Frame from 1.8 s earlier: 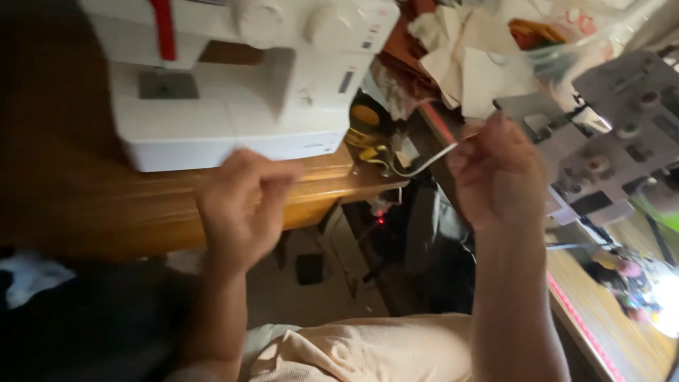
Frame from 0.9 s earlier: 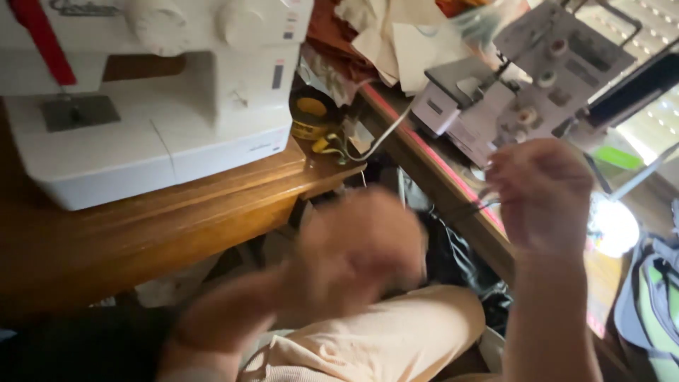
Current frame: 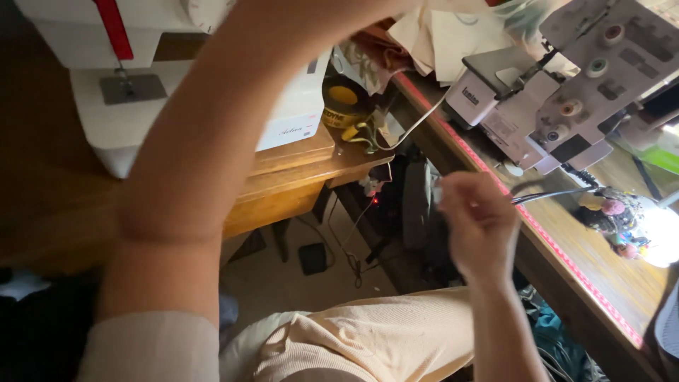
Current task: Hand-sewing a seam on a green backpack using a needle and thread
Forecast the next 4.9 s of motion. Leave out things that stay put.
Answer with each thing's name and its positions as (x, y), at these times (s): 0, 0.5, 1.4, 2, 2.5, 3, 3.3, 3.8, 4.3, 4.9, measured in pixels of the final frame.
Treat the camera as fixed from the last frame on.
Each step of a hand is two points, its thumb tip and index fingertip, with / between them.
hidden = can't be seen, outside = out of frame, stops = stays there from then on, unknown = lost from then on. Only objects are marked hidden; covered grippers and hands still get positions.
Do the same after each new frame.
thread snips on a cord: hidden hidden hidden hidden hidden hidden (307, 187) (295, 162) (293, 145) (291, 147)
left hand: (294, 18)/(302, 39) (294, 119)/(292, 127) (305, 143)/(308, 151) (299, 134)/(300, 133) (293, 115)/(296, 120) (287, 103)/(291, 109) (282, 109)/(290, 114) stops
right hand: (442, 186)/(439, 186) (557, 161)/(555, 163) (587, 123)/(583, 128) (378, 239)/(376, 234) (386, 360)/(383, 363) (412, 322)/(403, 300) (333, 206)/(317, 201) (306, 168)/(307, 190) (287, 161)/(305, 176) (286, 159)/(298, 173)

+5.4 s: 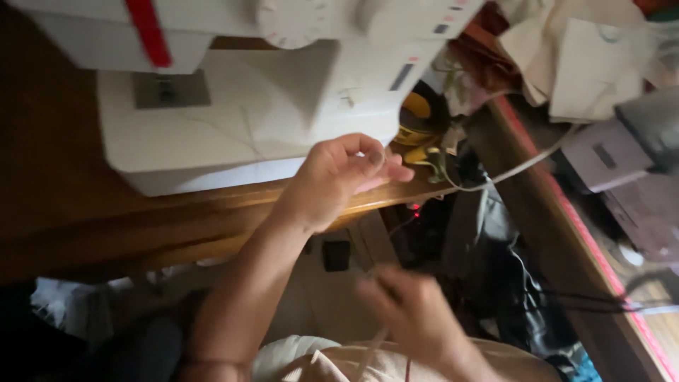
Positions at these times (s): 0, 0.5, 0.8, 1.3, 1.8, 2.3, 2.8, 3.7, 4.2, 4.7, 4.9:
thread snips on a cord: (453, 317) outside hidden hidden hidden hidden hidden hidden hidden hidden hidden
left hand: (389, 158)/(386, 172) outside outside outside outside outside outside outside outside outside outside
right hand: (363, 291)/(376, 301) outside outside outside outside outside outside outside outside outside outside

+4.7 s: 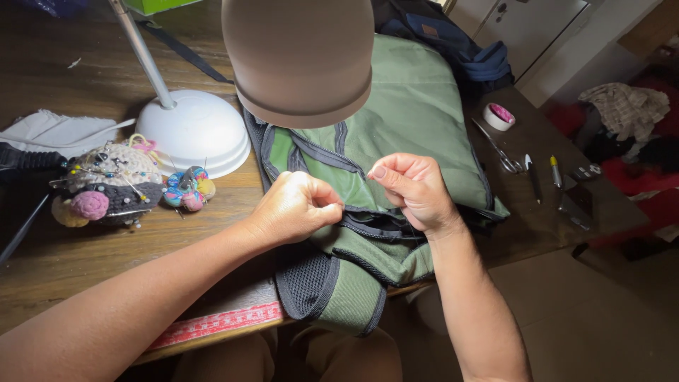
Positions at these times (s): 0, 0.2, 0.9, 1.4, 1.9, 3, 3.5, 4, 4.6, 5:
sewing needle: (368, 172) (368, 172) (369, 169) (369, 167) hidden hidden (491, 310) (520, 285) (493, 280) (528, 271)
length of dark thread: (356, 191) (355, 191) (360, 189) (364, 188) (389, 211) (427, 306) (470, 316) (495, 311) (482, 296) (499, 289)
left hand: (341, 210)/(343, 211) (335, 208)/(340, 206) (369, 206)/(368, 203) (358, 202)/(354, 207) (369, 194)/(369, 206) (405, 297)/(403, 306) (436, 329)/(436, 342) outside (466, 306)/(460, 307) (449, 295)/(446, 271)
right hand: (373, 168)/(372, 174) (375, 167)/(373, 173) (375, 166)/(373, 165) (373, 170)/(371, 173) (406, 223)/(402, 225) (437, 308)/(423, 311) (504, 315)/(498, 318) (527, 291)/(520, 295) (504, 287)/(496, 295) (539, 276)/(531, 284)

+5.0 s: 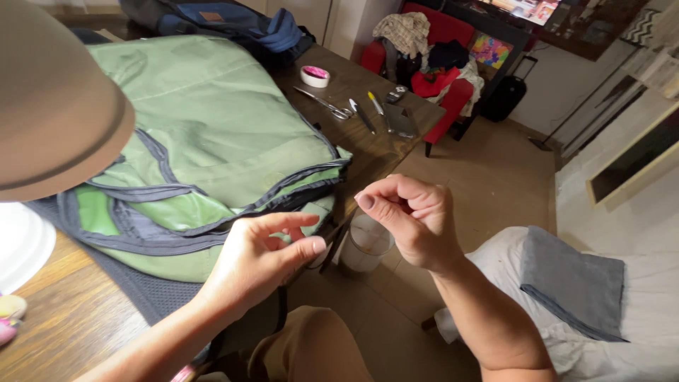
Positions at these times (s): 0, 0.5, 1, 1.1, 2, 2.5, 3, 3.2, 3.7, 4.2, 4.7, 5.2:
sewing needle: (355, 196) (326, 199) (304, 198) (301, 197) (297, 214) (242, 205) (237, 222) (261, 216) hidden hidden hidden hidden
length of dark thread: (345, 221) (327, 214) (311, 212) (308, 211) (295, 218) (253, 215) (244, 213) (259, 216) (272, 219) (278, 220) (285, 222) hidden
left hand: (323, 246)/(315, 229) (327, 234)/(323, 217) (311, 224)/(313, 211) (308, 220)/(311, 220) (284, 225)/(286, 227) (262, 225)/(240, 220) (247, 205)/(243, 198) (255, 214)/(252, 216) (260, 230)/(258, 228) (257, 239)/(244, 241) (226, 226)/(220, 233) (251, 249)/(247, 249)
right hand: (363, 196)/(363, 204) (331, 200)/(332, 209) (309, 195)/(311, 202) (306, 195)/(307, 200) (306, 213)/(301, 219) (249, 196)/(245, 203) (244, 218)/(241, 222) (267, 207)/(261, 211) (290, 207)/(285, 216) (286, 196)/(287, 207) (377, 227)/(378, 241) (477, 218)/(470, 223)

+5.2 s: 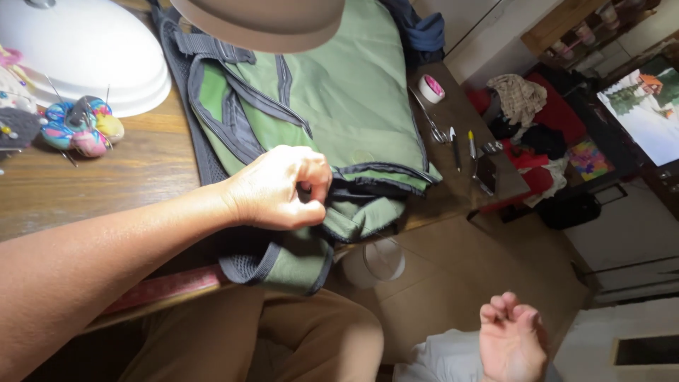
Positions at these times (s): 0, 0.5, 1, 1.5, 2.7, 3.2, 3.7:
sewing needle: hidden hidden (379, 150) (387, 148) (351, 146) (346, 163) (345, 165)
length of dark thread: hidden hidden hidden (386, 185) hidden (345, 149) (345, 149)
left hand: (316, 209)/(313, 207) (337, 177)/(331, 157) (333, 145)/(332, 140) (339, 140)/(332, 135) (341, 160)/(342, 154) (338, 164)/(338, 158) (338, 164)/(337, 159)
right hand: (532, 313)/(521, 314) (597, 286)/(601, 285) (383, 146)/(385, 145) (389, 147)/(393, 148) (357, 129)/(354, 143) (345, 147)/(345, 148) (341, 139)/(339, 126)

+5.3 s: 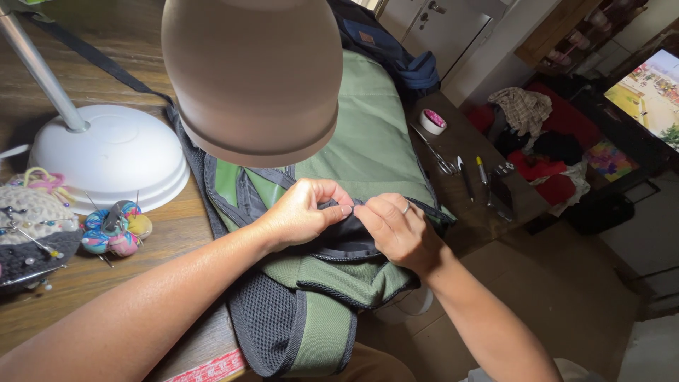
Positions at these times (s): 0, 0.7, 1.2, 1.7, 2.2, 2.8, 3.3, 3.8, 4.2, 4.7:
green backpack: (329, 202) (331, 206) (335, 206) (330, 206) (333, 197) (333, 195) (323, 204) (311, 205) (317, 206) (316, 206)
sewing needle: (355, 210) hidden hidden hidden (461, 378) (355, 152) (379, 118) (361, 214) stops
length of dark thread: hidden hidden hidden (363, 251) (354, 250) (343, 250) (341, 242) (341, 241) (350, 225) (350, 225)
left hand: (349, 212)/(352, 212) (349, 211)/(353, 211) (353, 219)/(377, 215) (359, 226)/(359, 224) (334, 235)/(341, 233) (358, 228)/(363, 229) (356, 217)/(352, 221) (352, 217)/(351, 221) stops

